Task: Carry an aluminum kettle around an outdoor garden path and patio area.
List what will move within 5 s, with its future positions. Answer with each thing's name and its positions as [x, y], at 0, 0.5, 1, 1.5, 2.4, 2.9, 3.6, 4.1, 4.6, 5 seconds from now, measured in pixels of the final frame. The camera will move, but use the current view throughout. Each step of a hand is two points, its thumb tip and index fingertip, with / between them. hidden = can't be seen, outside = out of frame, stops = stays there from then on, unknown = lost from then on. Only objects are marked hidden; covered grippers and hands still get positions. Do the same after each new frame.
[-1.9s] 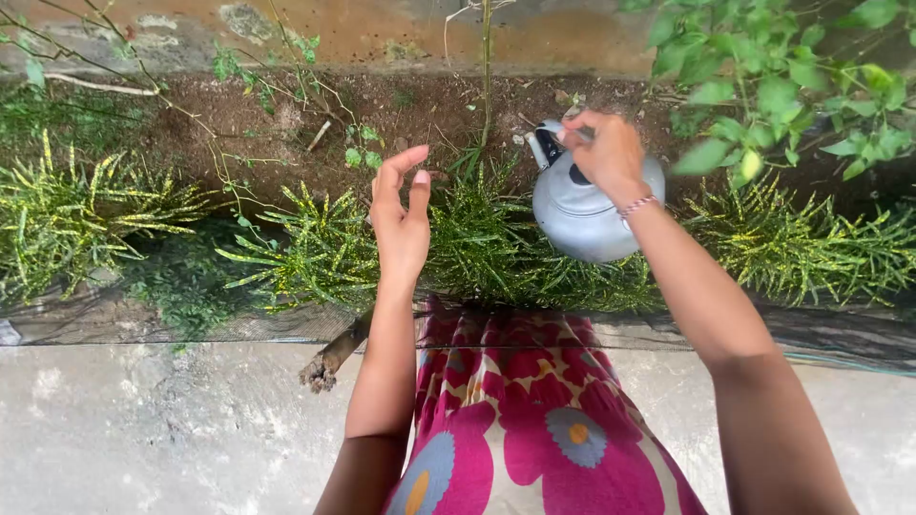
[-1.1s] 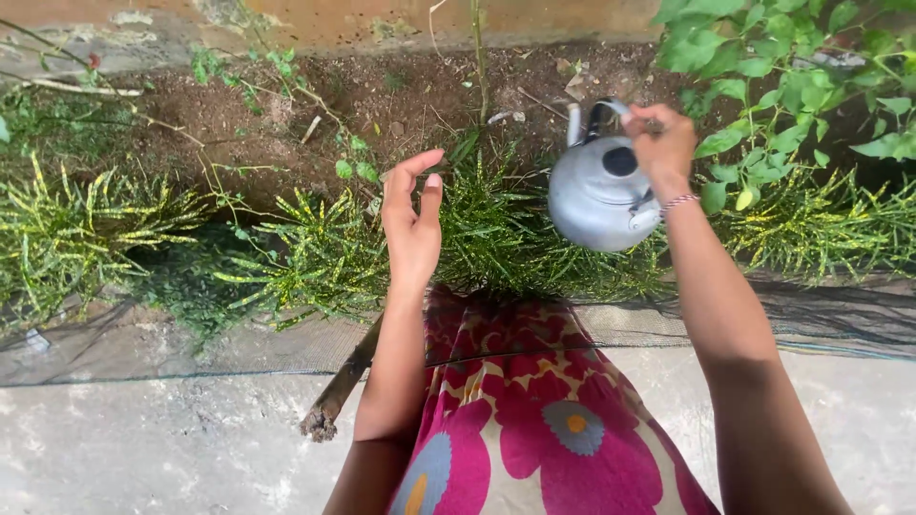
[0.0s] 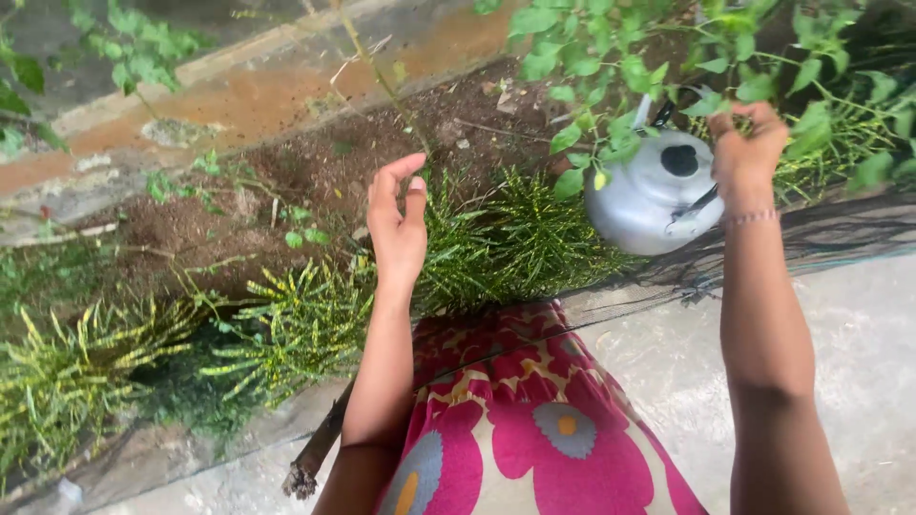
aluminum kettle: [658, 186] [820, 336] outside outside outside outside outside outside outside outside
left hand: [418, 182]/[419, 162] [772, 251]/[839, 155] outside outside outside outside outside outside outside outside
right hand: [712, 112]/[725, 113] outside outside outside outside outside outside outside outside outside

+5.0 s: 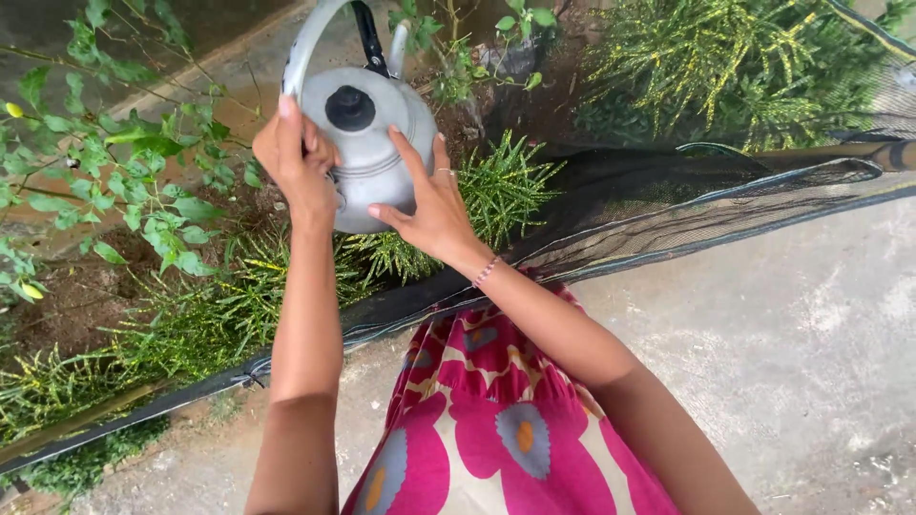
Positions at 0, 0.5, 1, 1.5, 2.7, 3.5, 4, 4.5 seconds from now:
aluminum kettle: [358, 143] [423, 185] [674, 437] outside outside outside outside outside
left hand: [284, 103]/[309, 148] [263, 223]/[312, 256] [572, 409]/[533, 402] [753, 506]/[695, 493] outside outside outside outside
right hand: [370, 214]/[396, 128] [503, 212]/[551, 143] [707, 481]/[807, 445] outside outside outside outside outside

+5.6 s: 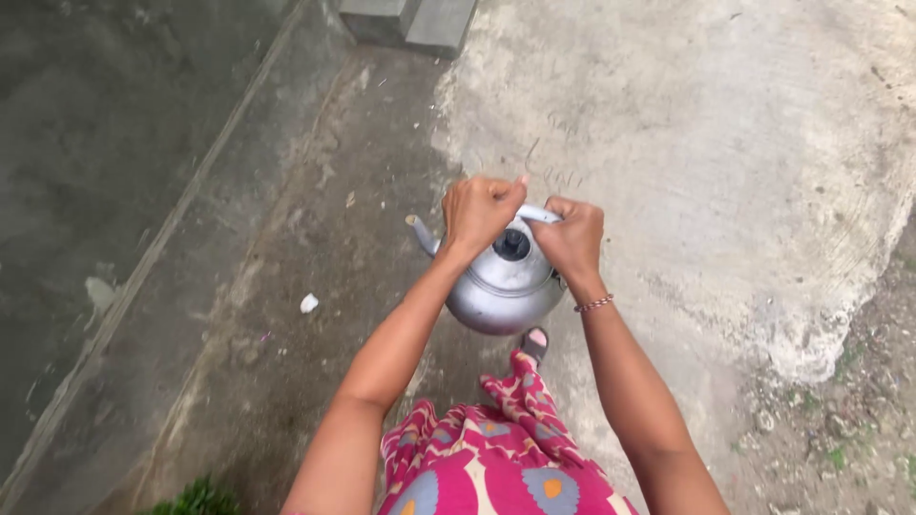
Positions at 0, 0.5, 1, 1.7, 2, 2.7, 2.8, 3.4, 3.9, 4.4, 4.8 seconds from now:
aluminum kettle: [504, 272] [572, 134] [593, 31] outside outside outside outside outside outside outside outside
left hand: [526, 180]/[504, 206] [566, 95]/[543, 114] outside/[571, 16] outside outside outside outside outside outside outside outside
right hand: [526, 209]/[548, 229] [581, 100]/[597, 108] [619, 2]/outside outside outside outside outside outside outside outside outside

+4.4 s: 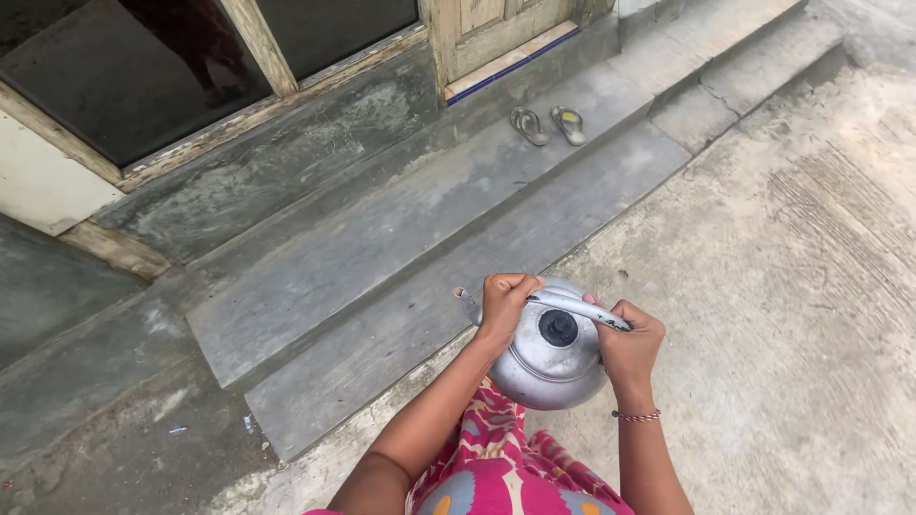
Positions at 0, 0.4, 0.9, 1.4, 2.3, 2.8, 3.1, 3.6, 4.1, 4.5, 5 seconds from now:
aluminum kettle: [550, 346] [589, 224] [698, 121] [849, 62] outside outside outside outside outside outside outside
left hand: [539, 280]/[534, 301] [580, 172]/[563, 189] [697, 84]/[678, 95] [857, 22]/[838, 39] outside outside outside outside outside outside outside
right hand: [588, 298]/[609, 334] [624, 181]/[644, 207] [736, 98]/[746, 124] [880, 50]/[889, 73] outside outside outside outside outside outside outside

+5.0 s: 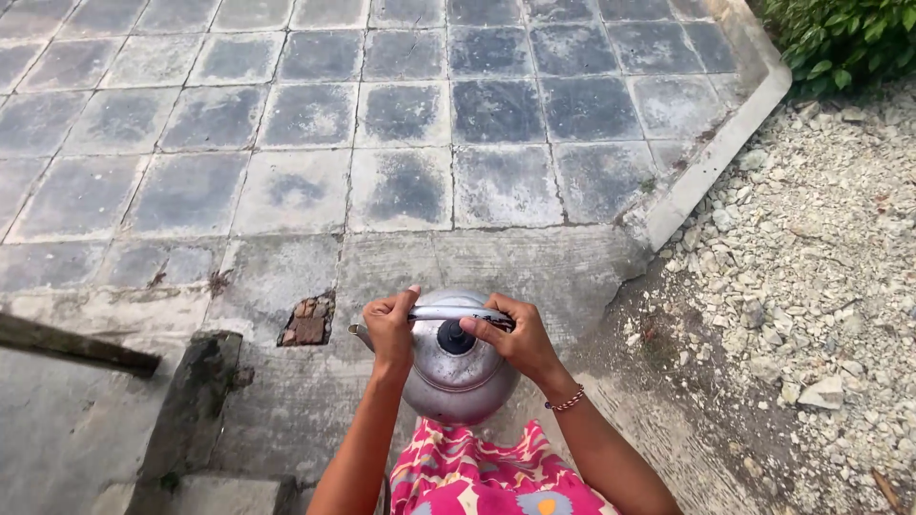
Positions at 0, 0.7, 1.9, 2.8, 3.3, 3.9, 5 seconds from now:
aluminum kettle: [454, 356] [446, 60] outside outside outside outside outside
left hand: [412, 288]/[405, 320] [426, 32]/[416, 50] outside outside outside outside outside
right hand: [464, 322]/[491, 329] [456, 28]/[466, 41] outside outside outside outside outside

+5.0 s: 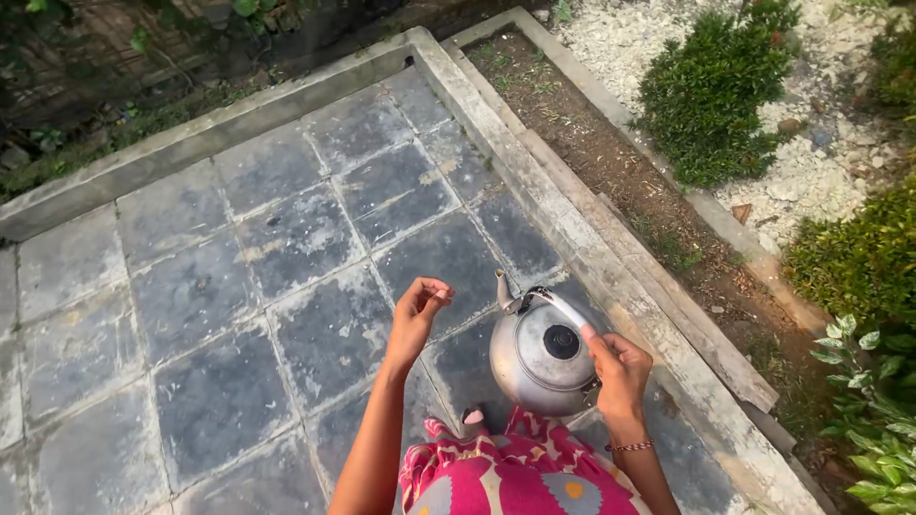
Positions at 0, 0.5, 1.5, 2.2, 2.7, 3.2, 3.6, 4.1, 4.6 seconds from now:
aluminum kettle: [551, 353] [563, 156] outside outside outside outside outside outside outside
left hand: [442, 292]/[445, 289] [488, 95]/[493, 95] outside outside outside outside outside outside outside
right hand: [589, 334]/[593, 355] [592, 135]/[594, 154] outside outside outside outside outside outside outside

